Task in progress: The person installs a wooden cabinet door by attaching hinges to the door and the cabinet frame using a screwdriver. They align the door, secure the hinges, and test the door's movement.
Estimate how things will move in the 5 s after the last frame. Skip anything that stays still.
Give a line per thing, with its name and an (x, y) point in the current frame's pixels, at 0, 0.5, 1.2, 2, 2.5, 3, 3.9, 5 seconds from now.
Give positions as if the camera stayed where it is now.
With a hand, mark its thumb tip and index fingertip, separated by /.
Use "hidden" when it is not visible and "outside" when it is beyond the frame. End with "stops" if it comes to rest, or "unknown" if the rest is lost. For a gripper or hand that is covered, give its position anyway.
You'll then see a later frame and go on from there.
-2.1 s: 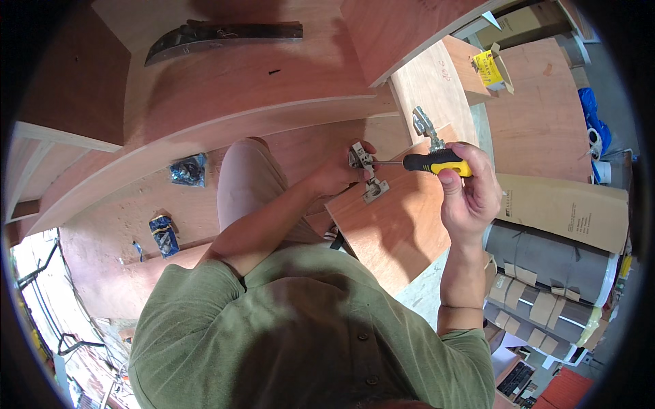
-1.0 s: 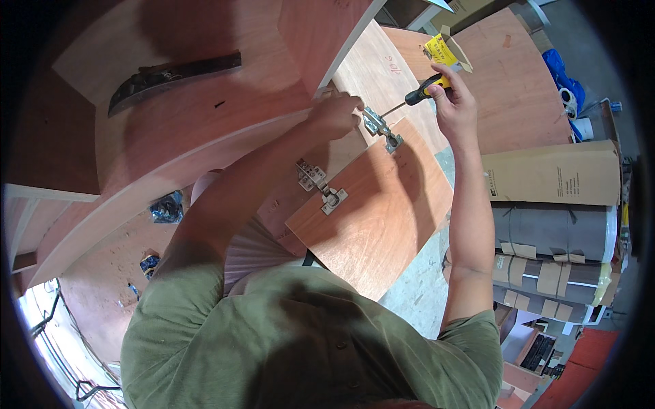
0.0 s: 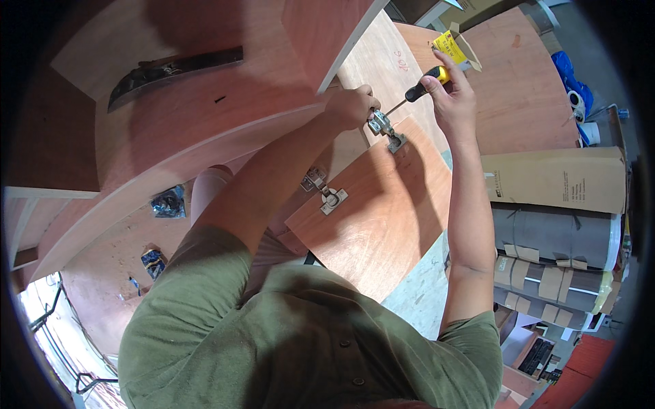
right hand: (422, 77)/(432, 59) (428, 71)/(436, 60) (424, 80)/(423, 54) (414, 73)/(419, 51) (413, 72)/(421, 50) (415, 68)/(421, 49) (410, 72)/(422, 51) (416, 75)/(425, 55)

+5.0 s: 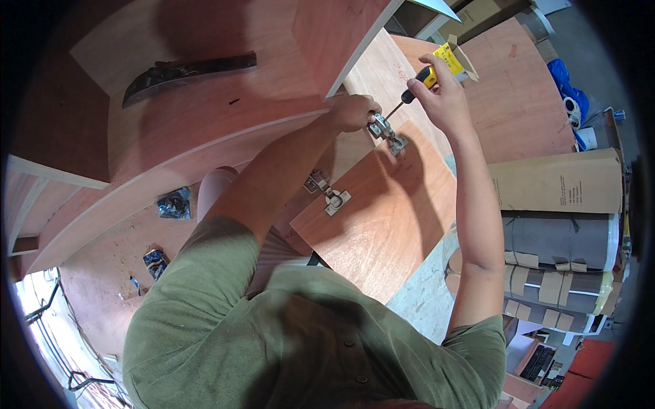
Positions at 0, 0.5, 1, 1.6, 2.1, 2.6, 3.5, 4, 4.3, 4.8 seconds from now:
black and yellow screwdriver: (413, 91) (417, 92) (423, 89) (366, 153) (357, 164) (342, 182) (359, 158) (353, 160) stops
wooden cabinet door: (378, 213) (378, 212) (376, 212) (371, 229) (372, 229) (372, 230) (372, 226) stops
left hand: (371, 119)/(377, 114) (373, 120)/(378, 114) (336, 129)/(340, 115) (306, 156)/(318, 165) (311, 158)/(317, 166) (313, 157)/(316, 165) (316, 157)/(322, 163) (318, 152)/(325, 159) (320, 152)/(325, 159) (308, 148)/(321, 158)
right hand: (415, 84)/(424, 65) (427, 86)/(425, 63) (436, 80)/(439, 60) (382, 155)/(382, 123) (377, 167)/(366, 143) (373, 195)/(353, 183) (364, 161)/(385, 125) (362, 174)/(373, 139) (381, 175)/(357, 151) (367, 171)/(362, 142)

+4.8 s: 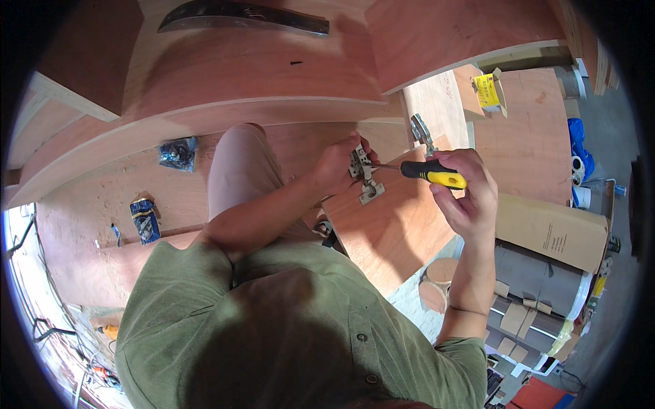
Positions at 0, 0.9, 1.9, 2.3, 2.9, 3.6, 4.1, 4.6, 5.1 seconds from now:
right hand: (433, 182)/(445, 158) (429, 177)/(447, 156) (425, 183)/(442, 160) (431, 179)/(452, 144) (425, 182)/(452, 154) (423, 193)/(443, 161) (424, 186)/(443, 170) (424, 197)/(435, 178) (435, 187)/(445, 167)

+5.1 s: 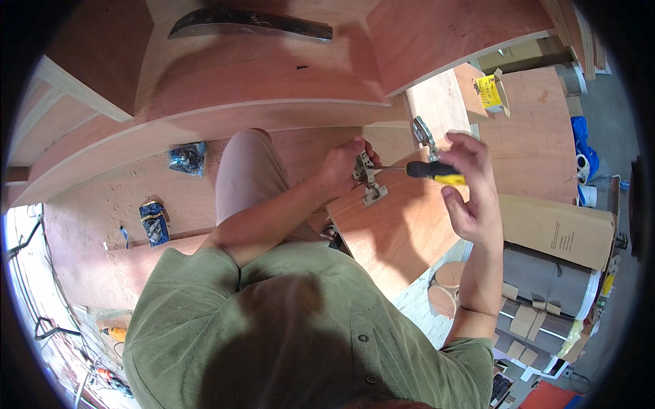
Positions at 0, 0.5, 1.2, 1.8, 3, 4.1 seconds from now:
black and yellow screwdriver: (425, 170) (424, 171) (418, 167) (417, 177) (407, 170) (407, 167)
right hand: (439, 181)/(447, 160) (438, 175)/(450, 155) (426, 177)/(442, 159) (419, 181)/(443, 163) (411, 189)/(416, 165) (419, 183)/(420, 160)

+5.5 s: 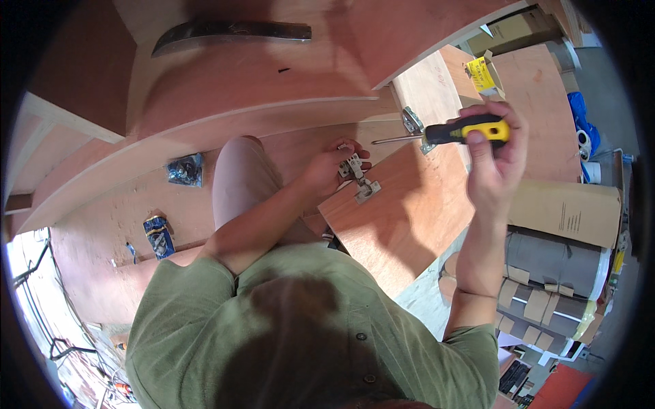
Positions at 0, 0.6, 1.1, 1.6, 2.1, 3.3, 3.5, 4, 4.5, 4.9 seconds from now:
black and yellow screwdriver: (450, 133) (409, 156) (401, 167) (396, 165) (405, 162) (460, 109) (461, 107) (461, 109) (469, 119) (466, 119)
wooden cabinet door: (396, 220) (392, 221) (392, 222) (392, 223) (391, 222) (391, 208) (391, 208) (394, 207) stops
left hand: (349, 145)/(359, 149) (346, 144)/(359, 150) (349, 144)/(360, 150) (350, 146)/(357, 150) (349, 146)/(356, 151) (381, 127)/(375, 117) (395, 126)/(387, 114) (405, 122)/(402, 106) (407, 123)/(411, 113) (407, 123)/(410, 114)
right hand: (471, 130)/(488, 106) (415, 163)/(428, 142) (428, 185)/(418, 177) (412, 189)/(408, 172) (391, 172)/(422, 144) (466, 110)/(477, 87) (465, 108)/(476, 85) (465, 112)/(476, 90) (481, 130)/(482, 107) (470, 108)/(488, 112)

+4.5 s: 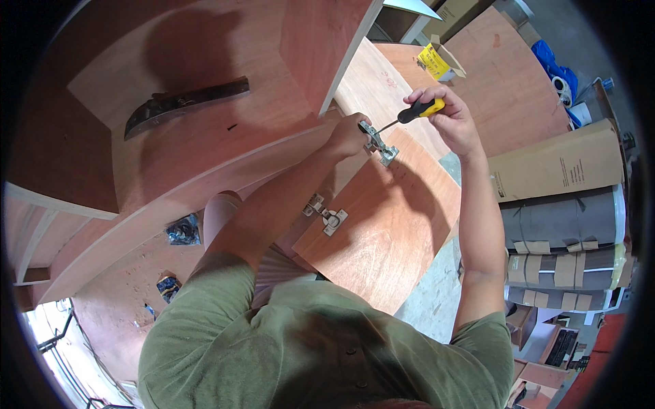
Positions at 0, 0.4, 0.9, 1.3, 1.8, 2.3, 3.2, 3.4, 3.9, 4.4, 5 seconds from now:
black and yellow screwdriver: (412, 113) (412, 114) (407, 110) (406, 103) (413, 110) (414, 111) (406, 109) (403, 104) stops
right hand: (431, 119)/(420, 96) (412, 102)/(433, 98) (413, 110)/(414, 91) (416, 86)/(421, 69) (423, 98)/(435, 91) (417, 96)/(434, 93) (418, 108)/(413, 93) (407, 98)/(411, 86) (409, 101)/(402, 88) (395, 85)/(408, 78) (411, 96)/(409, 79)

